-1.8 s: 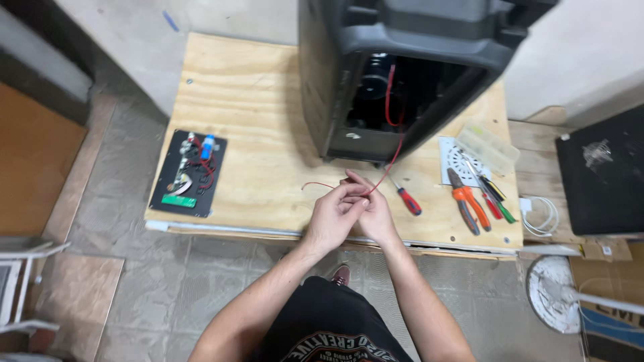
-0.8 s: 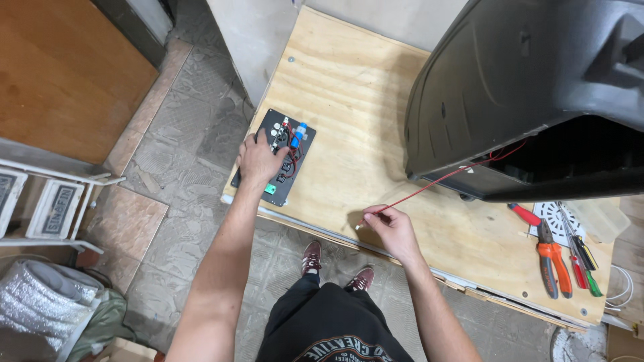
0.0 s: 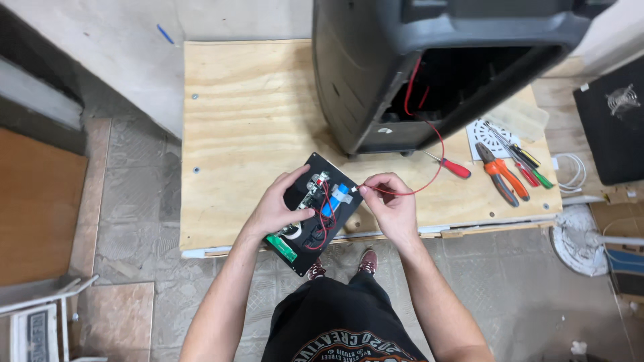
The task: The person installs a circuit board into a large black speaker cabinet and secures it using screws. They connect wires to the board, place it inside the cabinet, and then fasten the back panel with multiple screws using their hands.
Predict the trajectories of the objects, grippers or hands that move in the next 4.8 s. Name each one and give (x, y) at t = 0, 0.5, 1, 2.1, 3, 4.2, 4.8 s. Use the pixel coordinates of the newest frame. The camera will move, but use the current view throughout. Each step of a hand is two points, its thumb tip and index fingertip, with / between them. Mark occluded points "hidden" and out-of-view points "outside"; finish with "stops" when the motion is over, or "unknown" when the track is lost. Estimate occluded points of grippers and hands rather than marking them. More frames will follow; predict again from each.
black panel with circuit board: (312, 213) (376, 224) (381, 214) (382, 205) stops
red speaker wire: (442, 156) (486, 142) (486, 141) (480, 149) stops
left hand: (317, 215)/(310, 164) (381, 213)/(380, 173) (383, 207)/(378, 165) stops
right hand: (362, 189)/(367, 184) (412, 194)/(414, 186) (412, 189)/(415, 184) (406, 193)/(414, 197) stops

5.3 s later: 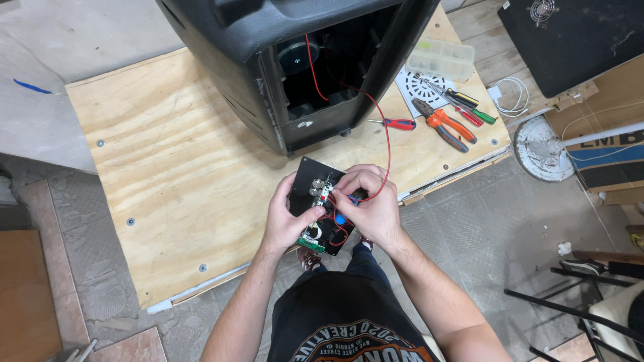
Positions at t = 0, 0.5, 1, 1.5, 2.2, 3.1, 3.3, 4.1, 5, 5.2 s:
black panel with circuit board: (322, 206) (323, 206) (324, 205) (320, 206) (322, 216) (360, 161) (359, 157) (355, 145) (345, 103) (344, 91)
red speaker wire: (387, 133) (385, 133) (390, 134) (389, 147) (408, 297) hidden hidden hidden hidden hidden
left hand: (328, 210)/(307, 171) (328, 209)/(308, 169) (329, 213)/(308, 167) (318, 203)/(293, 170) (286, 194)/(285, 196) (308, 148)/(310, 146) (306, 141)/(311, 138) (304, 134)/(310, 130) (307, 121)/(295, 120) (307, 115)/(291, 124)
right hand: (334, 191)/(344, 196) (336, 194)/(343, 196) (337, 192)/(345, 193) (346, 183)/(367, 145) (360, 133)/(342, 106) (394, 150)/(390, 138) (396, 145)/(389, 134) (392, 133)/(385, 122) (375, 93)/(383, 89) (371, 94)/(388, 80)

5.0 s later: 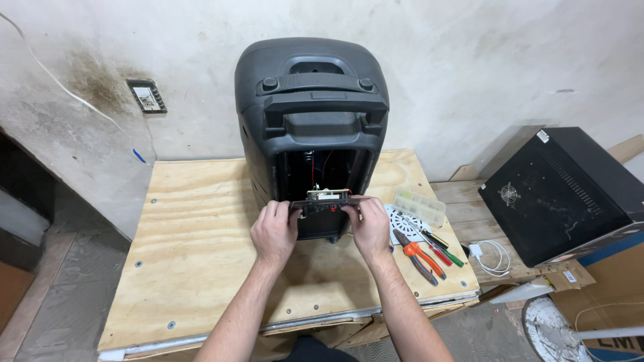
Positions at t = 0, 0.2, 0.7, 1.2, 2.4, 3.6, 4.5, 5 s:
black panel with circuit board: (325, 205) (326, 198) (326, 191) (321, 181) stops
left hand: (298, 213)/(290, 208) (299, 209)/(286, 210) (299, 209)/(290, 189) (303, 208)/(302, 184) (310, 208)/(298, 178) stops
right hand: (345, 203)/(350, 201) (344, 204)/(355, 197) (341, 199)/(354, 193) (342, 195)/(353, 183) (335, 199)/(345, 183) (335, 195)/(346, 179) stops

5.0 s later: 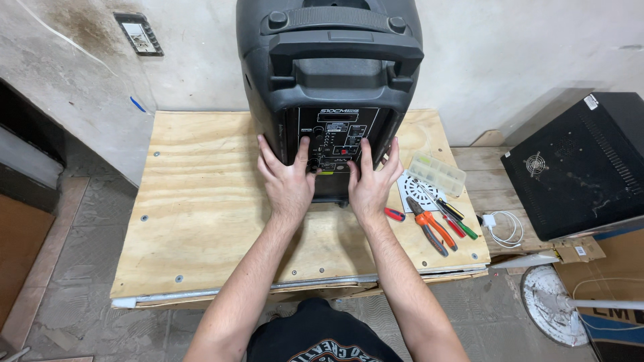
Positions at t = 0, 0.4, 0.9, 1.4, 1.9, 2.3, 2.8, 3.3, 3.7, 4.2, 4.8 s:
black panel with circuit board: (334, 142) (334, 141) (334, 137) (333, 136) (334, 137) (326, 144) (325, 144) (304, 152) (291, 162) (296, 158) (331, 142)
clear plastic screw box: (437, 174) (437, 174) (437, 174) (437, 174) (437, 174) (437, 174) (437, 174) (437, 174) (435, 173) (418, 193) (323, 236)
left hand: (318, 173)/(307, 134) (318, 174)/(308, 133) (316, 170)/(306, 129) (317, 172)/(304, 129) (318, 172)/(305, 129) (304, 172)/(307, 137) (302, 171)/(303, 140) (307, 171)/(280, 146) (302, 172)/(273, 148) (307, 175)/(270, 150) (313, 175)/(302, 135)
right hand: (349, 160)/(363, 139) (350, 160)/(363, 139) (348, 160)/(363, 136) (347, 161)/(364, 137) (347, 163)/(364, 138) (375, 196)/(378, 186) (379, 210)/(377, 207) (428, 195)/(440, 174) (433, 189)/(436, 162) (420, 211)/(420, 179) (324, 257)/(318, 226)

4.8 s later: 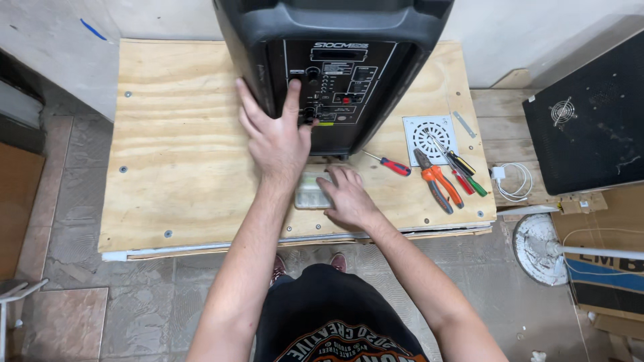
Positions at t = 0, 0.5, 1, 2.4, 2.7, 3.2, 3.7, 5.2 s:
black panel with circuit board: (334, 84) (344, 85) (342, 86) (349, 86) stops
left hand: (313, 125)/(297, 76) (322, 125)/(306, 76) (322, 127)/(305, 77) (326, 123)/(305, 81) stops
right hand: (326, 213)/(320, 181) (318, 204)/(316, 197) (315, 208)/(313, 197) (326, 179)/(319, 170) (328, 179)/(325, 179) (333, 183)/(334, 183) (346, 196)/(346, 193) (345, 196)/(345, 193)

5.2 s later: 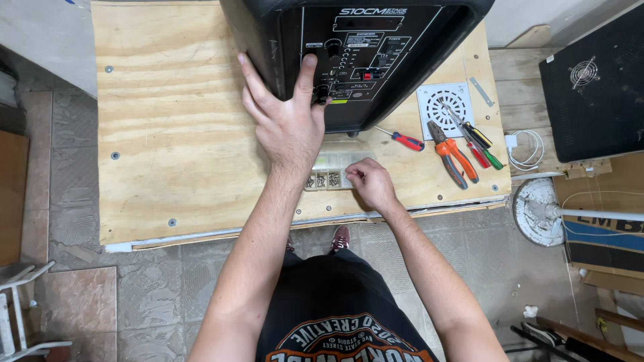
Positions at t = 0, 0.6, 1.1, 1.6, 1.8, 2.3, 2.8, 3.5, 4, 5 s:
small metal screw: hidden hidden hidden hidden hidden hidden (338, 185) (445, 40) (452, 13) (447, 15)
right hand: (348, 175)/(348, 172) (339, 183)/(334, 177) (335, 181)/(336, 183) (336, 185)/(335, 186) (343, 181)/(341, 183) (336, 182)/(336, 185) (341, 184)/(337, 184) (450, 48)/(448, 41) (461, 20)/(457, 14) (454, 23)/(453, 10)

